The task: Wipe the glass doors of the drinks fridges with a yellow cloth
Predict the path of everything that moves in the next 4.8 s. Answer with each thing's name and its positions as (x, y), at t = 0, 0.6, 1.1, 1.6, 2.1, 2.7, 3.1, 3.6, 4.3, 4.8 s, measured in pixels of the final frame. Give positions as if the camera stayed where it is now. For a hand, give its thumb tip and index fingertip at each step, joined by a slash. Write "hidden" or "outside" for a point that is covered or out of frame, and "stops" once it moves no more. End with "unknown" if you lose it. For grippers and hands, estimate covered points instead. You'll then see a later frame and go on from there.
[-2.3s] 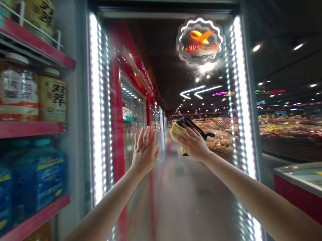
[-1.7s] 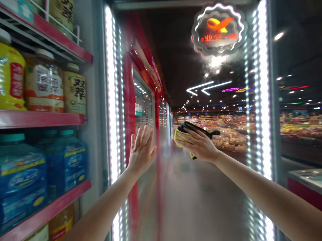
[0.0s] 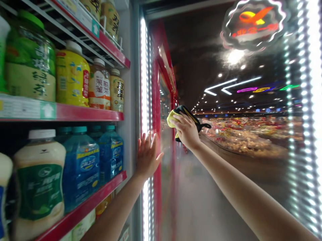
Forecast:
yellow and black cloth: (182, 120) (166, 127) (160, 114) (147, 73) (150, 101) (153, 143) (161, 145) (164, 151) (177, 130) (199, 128)
left hand: (161, 151)/(157, 134) (156, 152)/(151, 134) (154, 149)/(148, 131) (147, 130)/(142, 112) (147, 137)/(140, 122) (139, 164)/(135, 149) (141, 166)/(139, 150) (143, 166)/(141, 150) (157, 158)/(155, 142) (171, 156)/(170, 140)
right hand: (176, 128)/(168, 123) (162, 134)/(153, 132) (153, 122)/(146, 122) (139, 76)/(132, 70) (146, 110)/(133, 103) (152, 151)/(138, 148) (154, 157)/(147, 155) (154, 159)/(146, 153) (172, 142)/(162, 133) (189, 140)/(182, 129)

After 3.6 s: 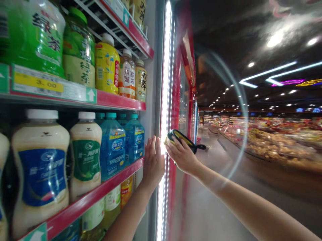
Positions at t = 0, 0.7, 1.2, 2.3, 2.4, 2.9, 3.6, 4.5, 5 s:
yellow and black cloth: (181, 142) (197, 122) (223, 122) (285, 144) (279, 136) (321, 132) outside outside outside
left hand: (160, 153)/(160, 138) (174, 148)/(173, 132) (188, 147)/(189, 131) (231, 149)/(239, 131) (236, 149)/(247, 131) (256, 152)/(277, 136) (282, 162)/(310, 146) (319, 169)/outside (312, 176)/outside
right hand: (171, 149)/(163, 142) (190, 134)/(181, 124) (210, 133)/(203, 122) (269, 143)/(266, 127) (264, 140)/(259, 125) (304, 138)/(300, 122) outside outside outside

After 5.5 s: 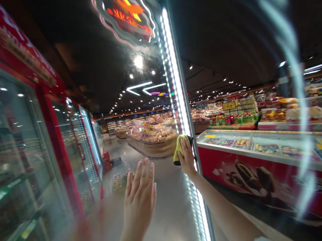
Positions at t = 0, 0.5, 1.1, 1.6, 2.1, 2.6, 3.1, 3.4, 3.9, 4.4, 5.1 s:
yellow and black cloth: (183, 148) (182, 143) (169, 136) (159, 147) (146, 156) (136, 161) (114, 176) (117, 203) (88, 229) outside outside
left hand: (152, 181)/(155, 165) (148, 185)/(149, 168) (139, 189)/(138, 171) (129, 198)/(125, 179) (107, 214)/(99, 195) outside/(58, 227) outside outside outside unknown
right hand: (178, 149)/(180, 137) (175, 148)/(176, 136) (166, 140)/(167, 128) (157, 151)/(156, 138) (141, 162)/(140, 147) (127, 171)/(125, 154) (101, 191)/(93, 173) (101, 223)/(80, 218) outside outside unknown

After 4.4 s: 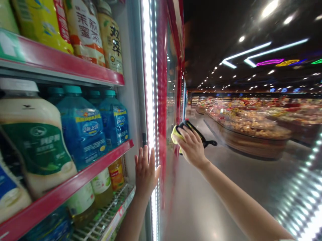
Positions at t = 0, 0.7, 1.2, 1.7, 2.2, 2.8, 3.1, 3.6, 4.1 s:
yellow and black cloth: (187, 135) (166, 139) (170, 148) (199, 159) (216, 168) (231, 167) (264, 162) (289, 165) (293, 166)
left hand: (158, 163)/(154, 149) (149, 170)/(146, 155) (150, 170)/(148, 155) (166, 167)/(166, 151) (183, 165)/(184, 149) (204, 165)/(205, 147) (219, 167)/(223, 149) (238, 167)/(244, 150) (246, 167)/(257, 150)
right hand: (177, 143)/(171, 137) (157, 149)/(154, 145) (162, 157)/(157, 151) (189, 164)/(183, 155) (207, 168)/(204, 157) (223, 170)/(219, 158) (248, 166)/(253, 153) (270, 165)/(281, 153) (282, 165)/(291, 151)

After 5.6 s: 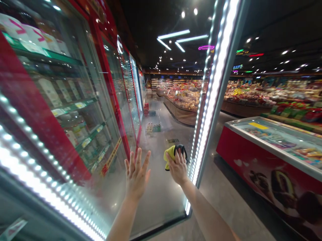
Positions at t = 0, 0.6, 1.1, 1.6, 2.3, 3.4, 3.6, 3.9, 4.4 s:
yellow and black cloth: (175, 156) (165, 159) (150, 158) (145, 154) (133, 170) (124, 178) (130, 170) (111, 182) (102, 182)
left hand: (146, 168)/(148, 154) (136, 173)/(137, 159) (119, 182)/(117, 168) (102, 190)/(96, 176) (97, 194)/(93, 178) (95, 205)/(97, 186) (89, 216)/(89, 197) (87, 216)/(87, 198) (85, 216)/(88, 200)
right hand: (172, 161)/(168, 151) (161, 165)/(154, 158) (144, 165)/(138, 155) (136, 161)/(134, 151) (129, 176)/(119, 170) (120, 187)/(107, 183) (125, 178)/(114, 172) (108, 191)/(93, 191) (94, 196)/(79, 197)

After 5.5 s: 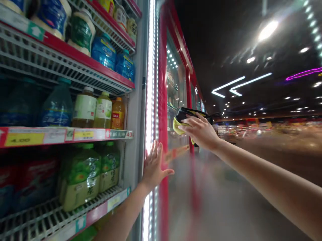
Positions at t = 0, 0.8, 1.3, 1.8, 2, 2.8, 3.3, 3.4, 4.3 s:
yellow and black cloth: (190, 123) (167, 111) (163, 117) (163, 124) (164, 144) (211, 132) (244, 129) (238, 138) outside
left hand: (170, 169)/(160, 144) (173, 173)/(159, 146) (164, 171)/(146, 149) (164, 168)/(143, 150) (163, 167)/(141, 150) (176, 151)/(170, 133) (190, 141)/(185, 124) (193, 142)/(187, 124) (223, 143)/(219, 123)
right hand: (186, 129)/(178, 126) (162, 119)/(157, 113) (154, 123)/(151, 118) (157, 133)/(151, 126) (158, 151)/(151, 145) (200, 141)/(191, 129) (227, 138)/(216, 123) (226, 146)/(213, 132) (291, 129)/(279, 111)

